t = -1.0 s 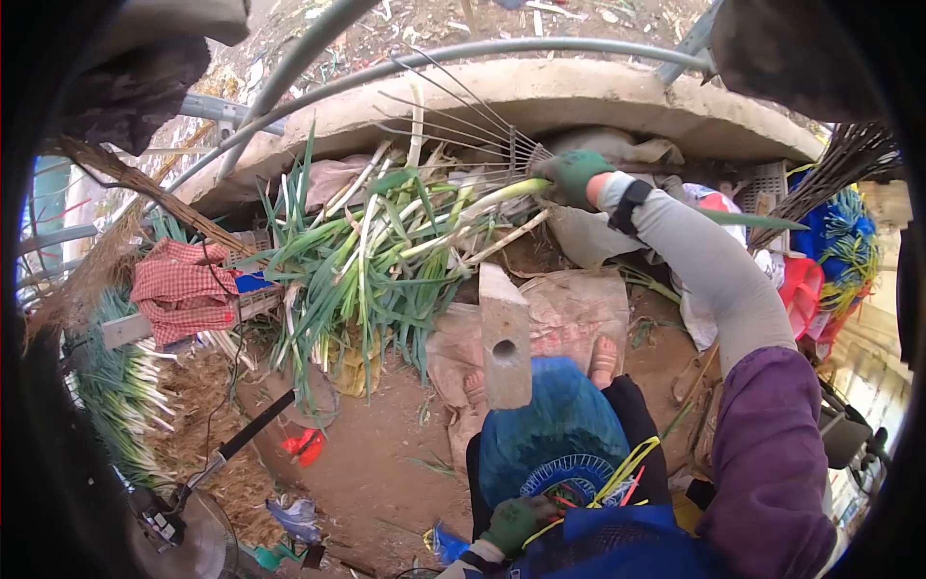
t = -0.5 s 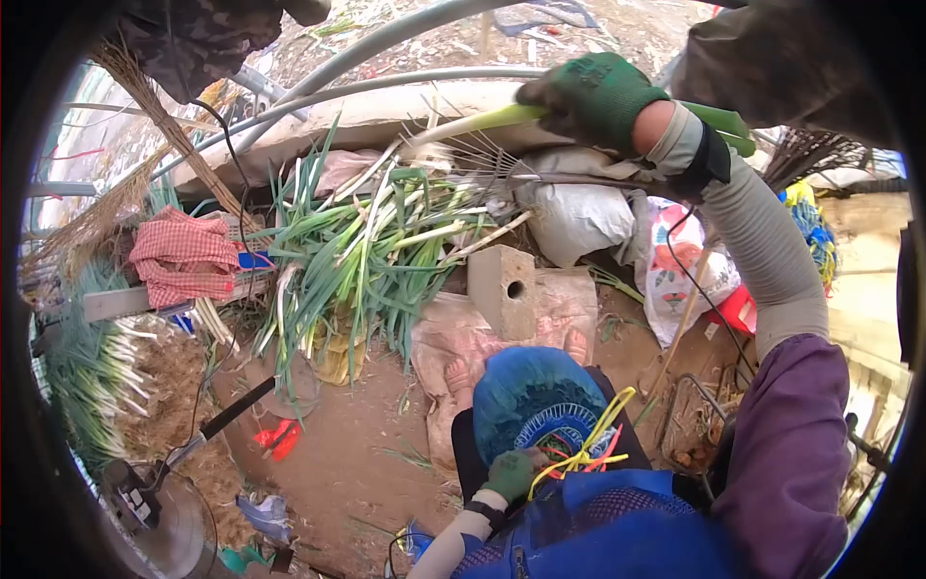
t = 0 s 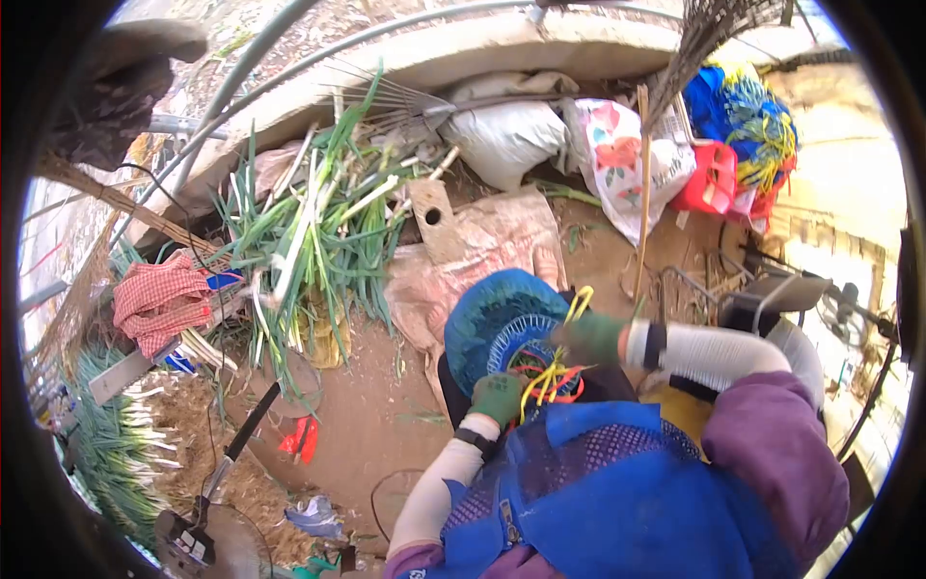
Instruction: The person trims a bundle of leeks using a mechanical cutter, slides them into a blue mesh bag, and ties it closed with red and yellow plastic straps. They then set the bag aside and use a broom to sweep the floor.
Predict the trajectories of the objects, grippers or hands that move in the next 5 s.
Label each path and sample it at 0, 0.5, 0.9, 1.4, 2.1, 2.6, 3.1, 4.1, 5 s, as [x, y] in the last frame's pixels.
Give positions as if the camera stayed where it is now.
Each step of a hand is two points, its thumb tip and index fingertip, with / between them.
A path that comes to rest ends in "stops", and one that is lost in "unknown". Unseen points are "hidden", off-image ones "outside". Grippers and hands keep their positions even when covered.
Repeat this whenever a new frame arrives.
filled blue mesh bag with red and yellow straps: [505, 336] [541, 337] [602, 289] [551, 201] [590, 190] [581, 200] [590, 228] [686, 502] hidden
twig broom with wooden handle: [647, 127] [647, 127] [647, 127] [647, 127] [658, 124] [648, 114] [650, 310] [555, 483] [604, 543]
left hand: [526, 395]/[521, 386] [538, 409]/[529, 404] [573, 381]/[567, 370] [543, 257]/[536, 247] [583, 283]/[542, 232] [568, 288]/[525, 243] [566, 290]/[538, 237] [631, 510]/[645, 510] [641, 535]/[650, 526]
right hand: [560, 360]/[542, 338] [554, 405]/[554, 403] [608, 367]/[605, 353] [571, 238]/[566, 230] [679, 129]/[699, 125] [693, 108]/[694, 105] [684, 320]/[688, 315] [576, 485]/[581, 478] outside

